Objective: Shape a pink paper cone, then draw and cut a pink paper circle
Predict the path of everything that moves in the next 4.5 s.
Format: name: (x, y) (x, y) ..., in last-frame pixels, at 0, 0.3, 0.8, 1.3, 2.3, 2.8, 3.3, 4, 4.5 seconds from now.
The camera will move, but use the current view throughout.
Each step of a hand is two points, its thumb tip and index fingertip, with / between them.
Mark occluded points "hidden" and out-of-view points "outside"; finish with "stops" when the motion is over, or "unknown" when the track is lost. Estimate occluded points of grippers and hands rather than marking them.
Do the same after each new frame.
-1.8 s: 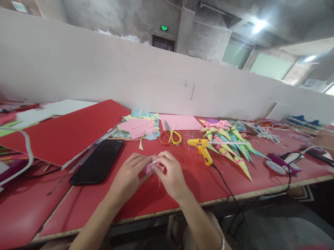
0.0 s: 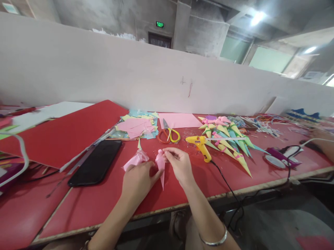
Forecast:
pink paper ice-cream cone: (161, 165) (163, 164) (160, 157) (154, 156) stops
left hand: (160, 167)/(153, 173) (163, 170)/(157, 175) (161, 166)/(155, 159) (161, 167)/(159, 168) (162, 169)/(164, 168) (162, 169)/(164, 168) (162, 169)/(163, 168) (163, 169)/(162, 170) (162, 171)/(162, 170)
right hand: (166, 152)/(162, 151) (166, 153)/(163, 150) (169, 148)/(167, 145) (166, 151)/(166, 149) (169, 148)/(168, 149) (170, 148)/(169, 148) (165, 153)/(163, 149) (161, 156)/(157, 153) (159, 157)/(158, 148)

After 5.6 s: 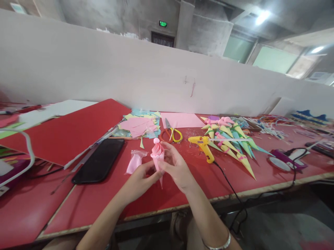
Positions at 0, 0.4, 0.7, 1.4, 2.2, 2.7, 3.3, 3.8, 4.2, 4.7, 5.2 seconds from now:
pink paper ice-cream cone: (158, 157) (165, 160) (164, 159) (165, 163) (165, 163) (165, 163) (165, 163) (165, 163) (161, 163) stops
plastic bag of pink clay: (135, 162) (138, 159) (141, 160) (148, 161) (151, 164) (152, 163) (136, 158) (135, 161) (130, 162) stops
left hand: (165, 169)/(169, 167) (144, 161)/(138, 155) (140, 165)/(141, 161) (145, 166)/(151, 156) (152, 165)/(158, 160) (151, 166)/(157, 158) (136, 159)/(138, 164) (136, 164)/(135, 156) (153, 165)/(152, 166) (161, 166)/(158, 164) (158, 171)/(155, 172)
right hand: (159, 161)/(160, 143) (163, 158)/(166, 147) (164, 159)/(169, 148) (158, 159)/(153, 158) (156, 165)/(152, 165) (161, 156)/(156, 159) (171, 147)/(164, 151) (167, 151)/(165, 154) (164, 157)/(161, 158) (162, 156)/(159, 157) (164, 152)/(161, 157)

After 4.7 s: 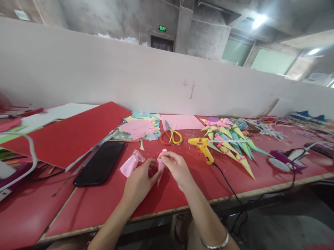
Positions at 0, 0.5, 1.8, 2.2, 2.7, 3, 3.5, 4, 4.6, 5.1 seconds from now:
pink paper ice-cream cone: (161, 165) (162, 165) (160, 160) stops
left hand: (161, 168)/(158, 166) (158, 172)/(155, 174) (164, 173)/(162, 175) (164, 171)/(158, 174) (166, 167)/(163, 175) (165, 166)/(162, 176) (164, 166)/(161, 176) (164, 166)/(160, 179) stops
right hand: (161, 157)/(159, 159) (164, 154)/(161, 158) (168, 150)/(162, 154) (178, 147)/(176, 143) (172, 150)/(170, 146) (172, 150)/(169, 147) (164, 156)/(161, 155) (164, 156)/(161, 154) (161, 156)/(162, 148) (161, 156)/(162, 149)

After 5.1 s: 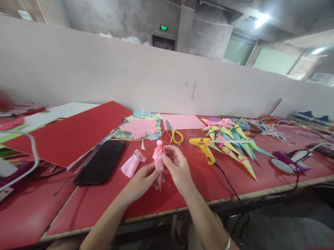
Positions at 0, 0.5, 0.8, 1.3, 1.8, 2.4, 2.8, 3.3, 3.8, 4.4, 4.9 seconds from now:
pink paper ice-cream cone: (159, 159) (157, 159) (166, 158) (169, 164) (170, 162) (170, 162) (170, 162) (170, 162) (170, 162) (159, 158) (159, 160)
plastic bag of pink clay: (132, 164) (132, 164) (132, 164) (143, 163) (150, 164) (151, 164) (153, 167) (143, 162) (137, 163) stops
left hand: (167, 168)/(162, 180) (166, 169)/(165, 174) (153, 164)/(149, 172) (141, 167)/(145, 159) (151, 168)/(155, 158) (150, 166)/(156, 158) (152, 169)/(158, 164) (138, 166)/(143, 156) (163, 168)/(162, 171) (164, 166)/(164, 165) (164, 166)/(164, 166)
right hand: (163, 156)/(163, 149) (158, 163)/(159, 147) (167, 156)/(167, 146) (167, 158)/(166, 152) (158, 163)/(153, 159) (155, 165)/(152, 160) (156, 165)/(154, 171) (173, 150)/(171, 148) (175, 150)/(173, 149) (162, 156)/(160, 153) (172, 151)/(171, 150)

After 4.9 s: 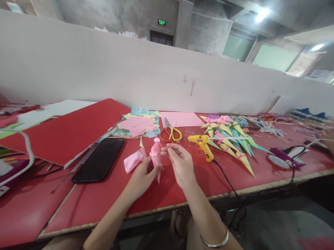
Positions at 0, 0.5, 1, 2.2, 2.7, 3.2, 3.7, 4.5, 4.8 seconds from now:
pink paper ice-cream cone: (157, 157) (157, 157) (158, 156) (157, 157) (157, 157) (157, 157) (157, 156) (163, 159) (166, 162)
plastic bag of pink clay: (134, 160) (134, 160) (134, 160) (134, 160) (134, 160) (134, 160) (134, 160) (140, 159) (147, 160)
left hand: (162, 163)/(162, 164) (162, 162)/(162, 163) (163, 163)/(162, 165) (164, 163)/(163, 166) (164, 164)/(163, 166) (163, 165)/(163, 165) (164, 166)/(162, 173) (139, 162)/(140, 157) (147, 163)/(149, 152)
right hand: (170, 148)/(169, 147) (171, 148)/(169, 148) (173, 147)/(171, 146) (162, 153)/(159, 148) (161, 154)/(162, 144) (162, 154)/(163, 141) (158, 157)/(160, 139) (164, 155)/(166, 146) (158, 158)/(153, 157)

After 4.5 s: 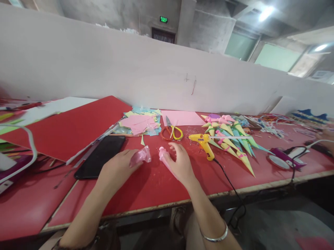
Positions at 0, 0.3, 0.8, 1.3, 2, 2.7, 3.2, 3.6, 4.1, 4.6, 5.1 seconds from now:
plastic bag of pink clay: (141, 156) (149, 157) (150, 156) (153, 156) (153, 159) (156, 157) (153, 158) (152, 158) (153, 164) stops
left hand: (140, 160)/(141, 155) (149, 161)/(150, 150) (149, 159)/(151, 152) (150, 160)/(151, 154) (150, 162)/(152, 156) (151, 161)/(152, 155) (150, 161)/(151, 155) (153, 161)/(154, 147) (161, 167)/(157, 151) (158, 165)/(158, 150) (158, 165)/(158, 151)
right hand: (165, 153)/(167, 144) (160, 156)/(155, 154) (158, 157)/(156, 158) (157, 158)/(152, 151) (157, 161)/(154, 160) (169, 148)/(165, 148) (163, 154)/(158, 154) (162, 154)/(158, 153) (159, 156)/(153, 155) stops

